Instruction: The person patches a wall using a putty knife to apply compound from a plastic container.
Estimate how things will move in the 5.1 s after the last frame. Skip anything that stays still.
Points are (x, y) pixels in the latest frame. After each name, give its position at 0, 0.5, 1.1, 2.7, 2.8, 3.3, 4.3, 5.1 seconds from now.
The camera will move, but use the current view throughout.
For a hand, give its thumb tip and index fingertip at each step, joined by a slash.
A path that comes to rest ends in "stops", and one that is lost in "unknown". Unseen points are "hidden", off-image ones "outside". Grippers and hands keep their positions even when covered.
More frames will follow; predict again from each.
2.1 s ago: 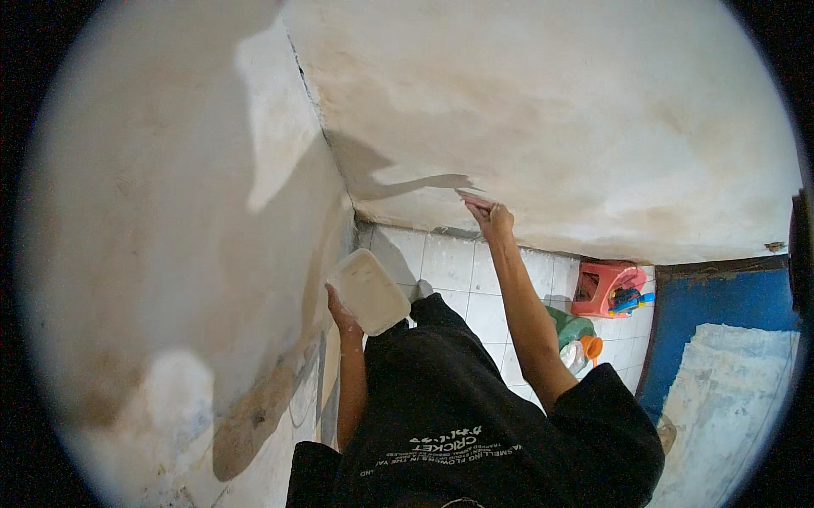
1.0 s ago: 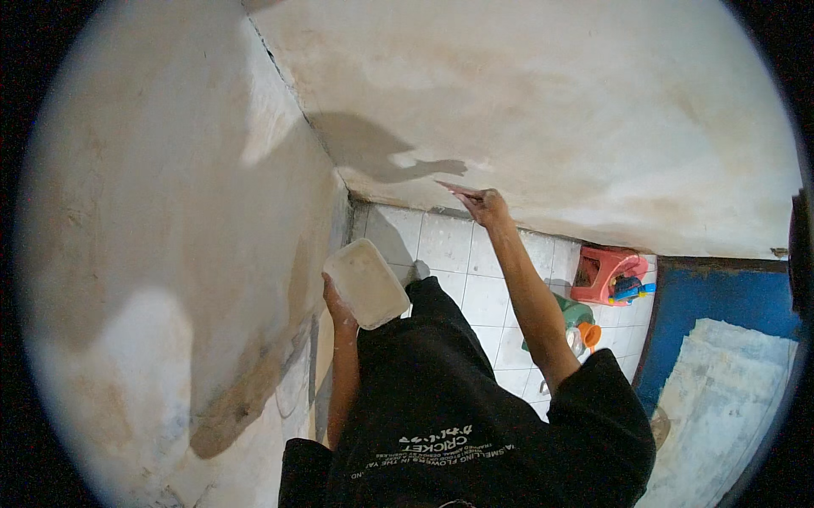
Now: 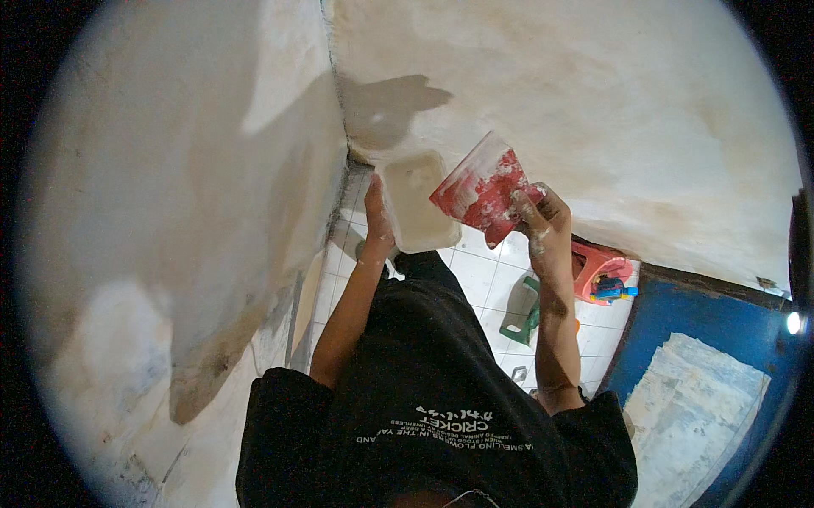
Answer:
white plastic container: (417, 202) (450, 182) (480, 163) (459, 171) (454, 177) (451, 182) (449, 171) (463, 182)
red putty knife: (486, 189) (486, 183) (487, 155) (437, 177) (480, 168) (475, 166) (465, 168) (489, 168)
left hand: (373, 175)/(397, 164) (413, 173)/(434, 163) (429, 166)/(452, 151) (410, 173)/(422, 159) (410, 174)/(428, 158) (411, 178)/(430, 165) (395, 174)/(426, 157) (420, 166)/(451, 153)
right hand: (520, 194)/(515, 196) (492, 176)/(503, 174) (494, 180)/(495, 156) (456, 196)/(451, 176) (478, 188)/(477, 171) (472, 193)/(472, 177) (453, 196)/(460, 179) (499, 186)/(509, 176)

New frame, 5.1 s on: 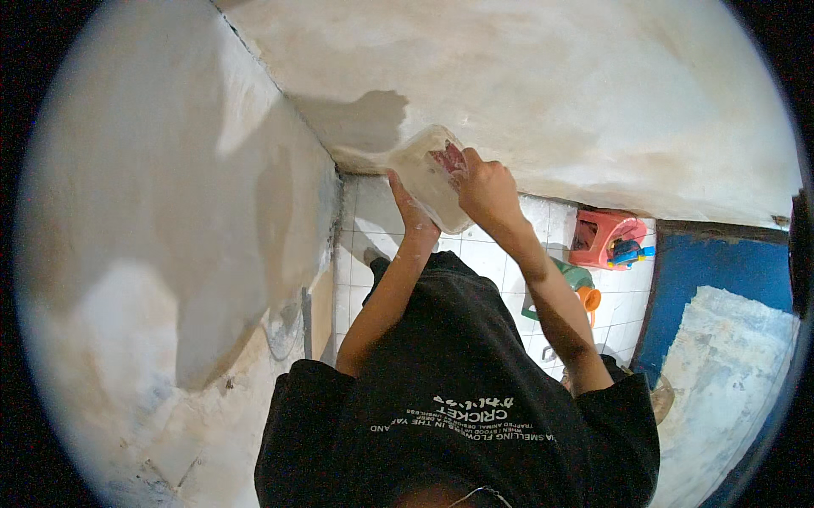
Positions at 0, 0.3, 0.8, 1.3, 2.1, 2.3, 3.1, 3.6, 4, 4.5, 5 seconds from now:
white plastic container: (432, 179) (442, 183) (449, 189) (447, 184) (410, 189) (394, 201) (354, 223) (345, 235) (346, 237) (395, 227) (405, 232)
red putty knife: (449, 161) (459, 163) (456, 186) (475, 183) (508, 155) (514, 147) (525, 151) (544, 166) (556, 129) (546, 134) (507, 149)
left hand: (387, 173)/(417, 152) (399, 171)/(429, 155) (403, 172)/(430, 163) (407, 167)/(429, 158) (369, 181)/(388, 169) (346, 197)/(371, 183) (308, 226)/(326, 210) (302, 238)/(319, 219) (304, 244)/(322, 223) (349, 232)/(362, 209) (368, 238)/(376, 213)
right hand: (463, 177)/(471, 165) (466, 176)/(474, 164) (465, 178)/(466, 171) (493, 178)/(488, 175) (524, 157)/(520, 150) (529, 149)/(522, 139) (536, 144)/(524, 135) (554, 163)/(544, 154) (571, 124)/(557, 118) (557, 131)/(543, 125) (520, 147)/(510, 137)

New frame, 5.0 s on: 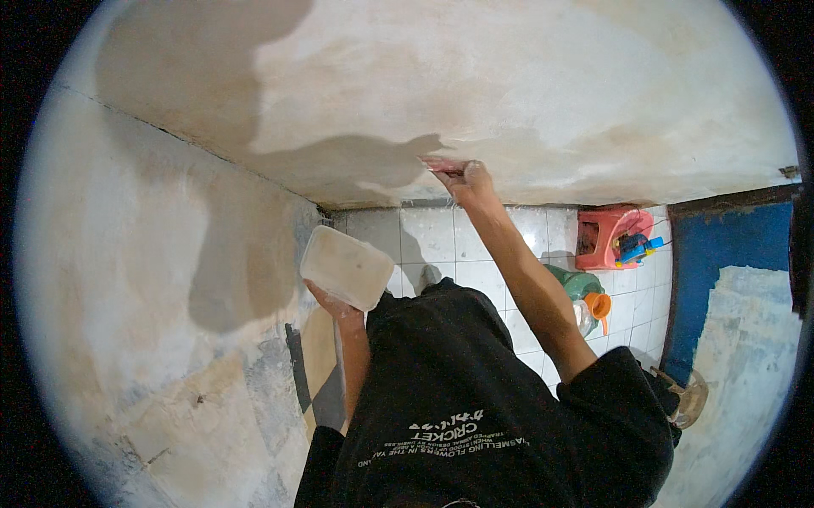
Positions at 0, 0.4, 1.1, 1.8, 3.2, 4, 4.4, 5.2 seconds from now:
white plastic container: (347, 268) (345, 276) (350, 287) (341, 311) (357, 287) (320, 310) (317, 290) (310, 288)
red putty knife: (443, 165) (503, 116) (519, 126) (458, 156) (426, 197) (319, 308) (317, 287) (233, 232)
left hand: (308, 277)/(319, 253) (307, 291)/(317, 267) (313, 304)/(323, 277) (308, 325)/(313, 301) (317, 307)/(331, 277) (277, 310)/(302, 284) (276, 292)/(300, 272) (271, 299)/(290, 276)
right hand: (457, 159)/(445, 151) (513, 111)/(500, 106) (536, 120)/(520, 117) (469, 152)/(462, 144) (449, 198)/(440, 192) (319, 304)/(322, 289) (322, 273)/(319, 268) (229, 232)/(239, 232)

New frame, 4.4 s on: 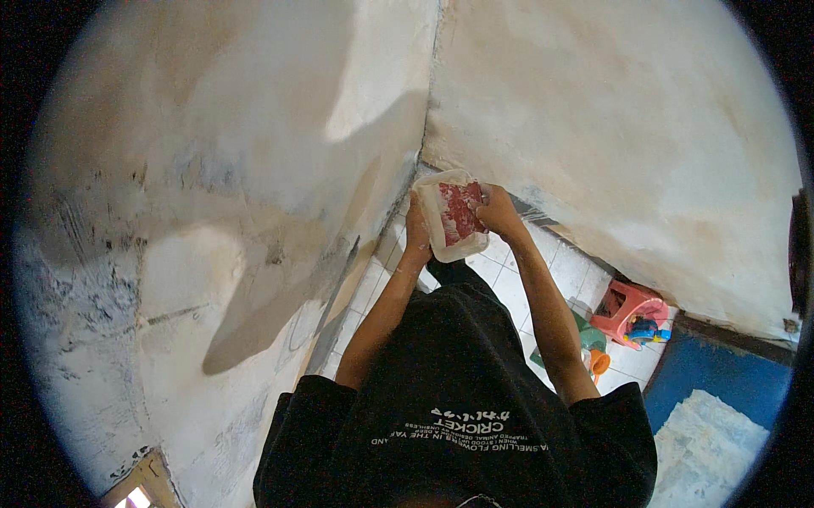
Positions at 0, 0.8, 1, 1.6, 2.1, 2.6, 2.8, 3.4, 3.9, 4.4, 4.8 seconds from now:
white plastic container: (450, 215) (429, 211) (424, 215) (411, 242) (406, 241) (396, 260) (406, 261) (390, 261) (390, 264) stops
red putty knife: (459, 211) (404, 114) (402, 126) (407, 136) (424, 129) (403, 158) (411, 141) (416, 142) (417, 90) (414, 151) (431, 126)
left hand: (411, 194)/(436, 191) (386, 200)/(408, 191) (382, 202)/(405, 193) (361, 234)/(383, 219) (368, 227)/(383, 215) (357, 245)/(375, 236) (369, 241)/(393, 234) (353, 245)/(378, 237) unknown
right hand: (476, 202)/(471, 196) (402, 110)/(409, 118) (414, 120)/(419, 121) (403, 134)/(401, 139) (424, 134)/(422, 140) (407, 160)/(406, 167) (413, 138)/(411, 147) (416, 139)/(422, 140) (427, 92)/(418, 96) (413, 146)/(412, 150) (431, 122)/(434, 133)

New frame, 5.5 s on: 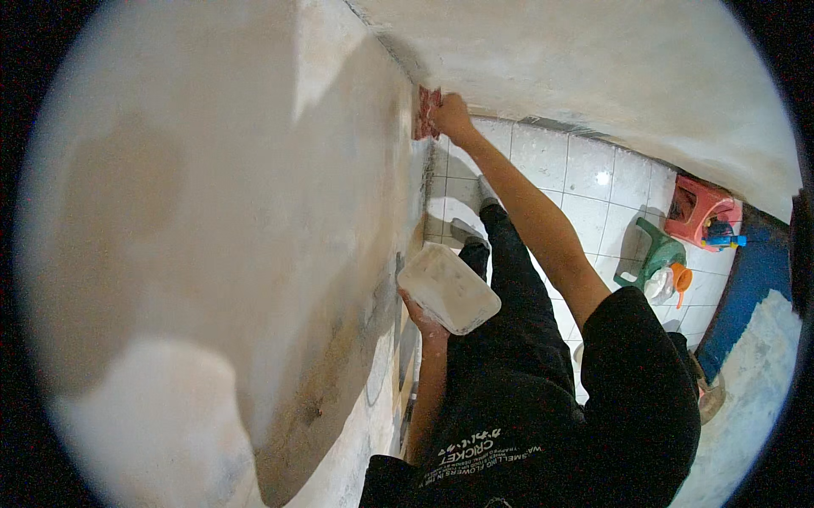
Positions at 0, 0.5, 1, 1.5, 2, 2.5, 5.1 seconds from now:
white plastic container: (449, 288) (443, 297) (445, 300) (455, 303) (451, 300) (446, 297) (455, 306)
red putty knife: (426, 113) (397, 177) (391, 186) (417, 151) (424, 129) (408, 145) (437, 125)
left hand: (399, 290)/(418, 264) (398, 295)/(419, 274) (403, 297)/(422, 279) (409, 299)/(428, 283) unknown
right hand: (426, 105)/(430, 114) (415, 169)/(409, 176) (404, 183)/(398, 184) (413, 151)/(412, 159) (428, 128)/(423, 137) (422, 147)/(416, 147) (431, 118)/(429, 125)

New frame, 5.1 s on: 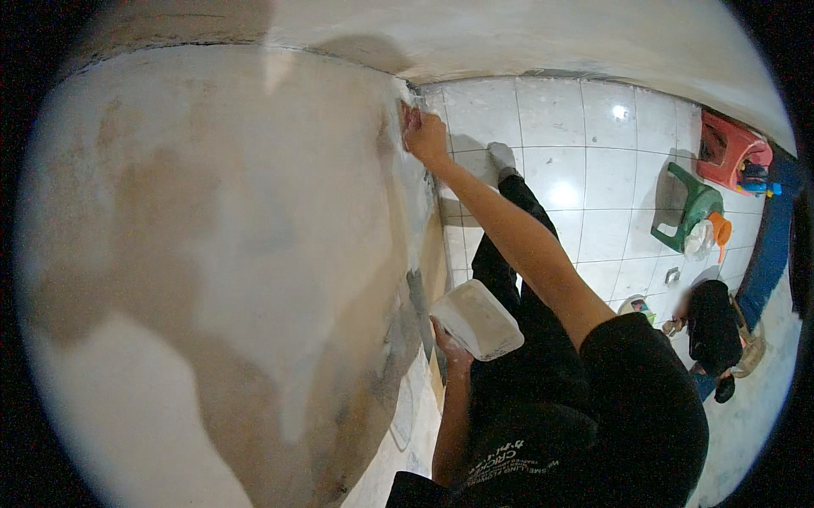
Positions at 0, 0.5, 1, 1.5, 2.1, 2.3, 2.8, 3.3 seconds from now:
white plastic container: (477, 320) (469, 316) (469, 328) (467, 334) (468, 333) (465, 328) (475, 297) (488, 269)
red putty knife: (408, 123) (392, 176) (372, 229) (374, 194) (375, 247) (398, 252) (382, 287) (539, 307)
left hand: (430, 321)/(450, 304) (424, 317)/(445, 299) (426, 325)/(448, 308) (428, 334)/(449, 320) (426, 329)/(445, 315) (425, 323)/(444, 309) (428, 300)/(444, 281) (426, 271)/(456, 228)
right hand: (399, 117)/(400, 124) (401, 162)/(398, 167) (401, 215)/(395, 215) (384, 192)/(388, 197) (380, 250)/(380, 251) (410, 245)/(408, 244) (403, 284)/(404, 278) (565, 310)/(568, 289)

